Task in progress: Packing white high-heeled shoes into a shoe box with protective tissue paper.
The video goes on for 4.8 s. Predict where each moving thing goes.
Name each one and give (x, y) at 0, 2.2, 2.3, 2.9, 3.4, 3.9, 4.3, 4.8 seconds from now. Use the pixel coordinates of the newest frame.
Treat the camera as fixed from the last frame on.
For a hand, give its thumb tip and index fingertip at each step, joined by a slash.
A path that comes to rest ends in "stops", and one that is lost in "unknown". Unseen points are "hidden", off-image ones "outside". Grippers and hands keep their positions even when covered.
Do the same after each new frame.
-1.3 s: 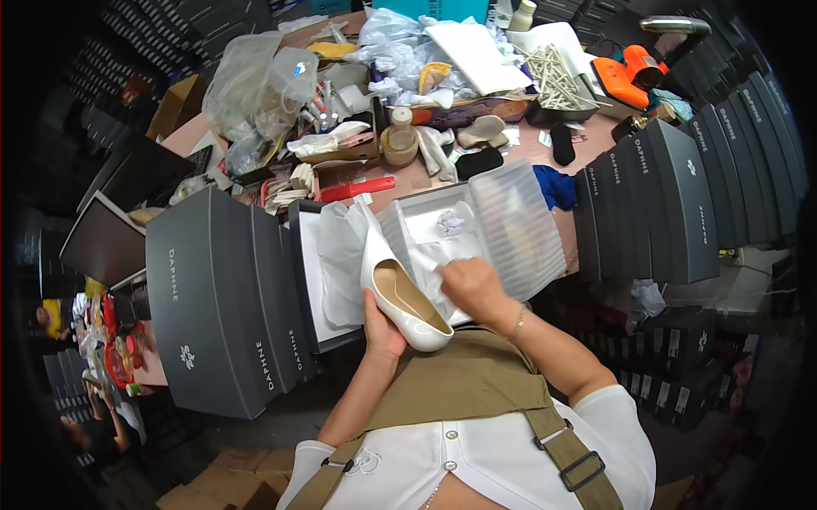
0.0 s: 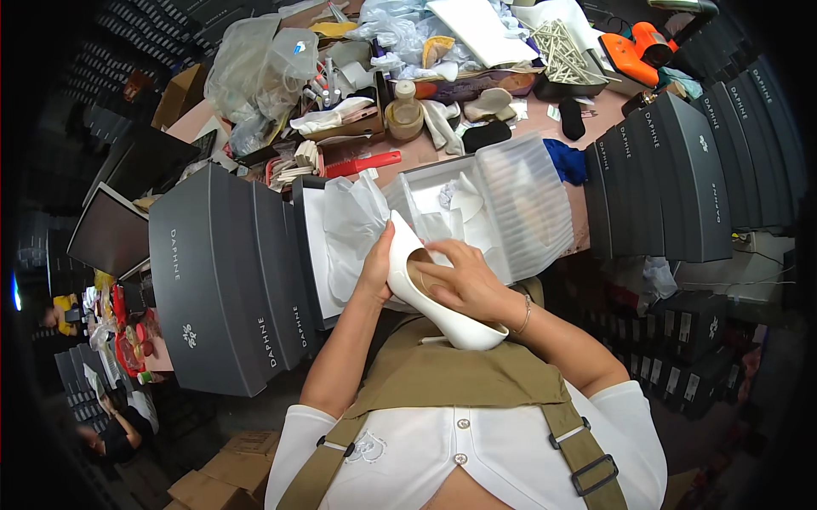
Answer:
white high-heeled shoe: (431, 291) (423, 272) (421, 278) (424, 260) (431, 259) (421, 271) (432, 271) (423, 272)
white toe-shaping insert: (470, 208) (470, 208) (470, 208) (457, 203) (426, 230) (411, 245) (419, 248) (412, 248)
left hand: (388, 223)/(414, 228) (382, 261)/(423, 253) (372, 260)/(416, 251) (381, 248)/(424, 240) (400, 247)/(430, 239) (391, 256)/(422, 250) (398, 252)/(432, 248) (403, 262)/(426, 260)
right hand: (431, 288)/(423, 275) (416, 289)/(409, 277) (443, 261)/(437, 265) (471, 206)/(467, 195) (436, 255)/(433, 236) (428, 267)/(427, 254) (439, 265)/(438, 259) (451, 200)/(451, 178)

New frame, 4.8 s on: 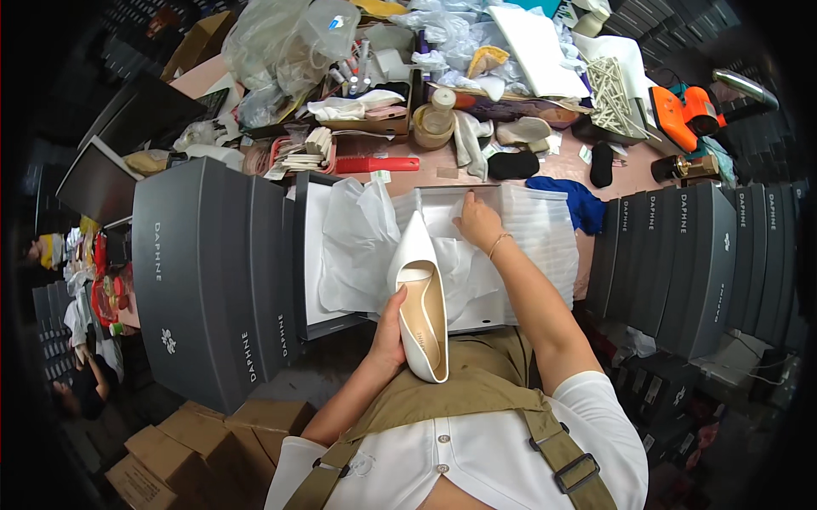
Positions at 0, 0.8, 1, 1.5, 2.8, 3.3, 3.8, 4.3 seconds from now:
white high-heeled shoe: (419, 300) (429, 315) (410, 296) (422, 295) (441, 268) (453, 260) (441, 267) (436, 263)
left hand: (402, 287)/(425, 286) (417, 288)/(431, 281) (395, 284)/(421, 284) (404, 276)/(417, 270) (400, 294)/(403, 242) (422, 281)/(436, 251) (426, 270)/(450, 262) (415, 270)/(444, 266)
right hand: (461, 222)/(466, 199) (419, 258)/(407, 224) (462, 232)/(461, 209) (439, 297)/(437, 271) (426, 332)/(429, 282) (454, 326)/(449, 294) (454, 326)/(457, 305) (449, 336)/(460, 320)

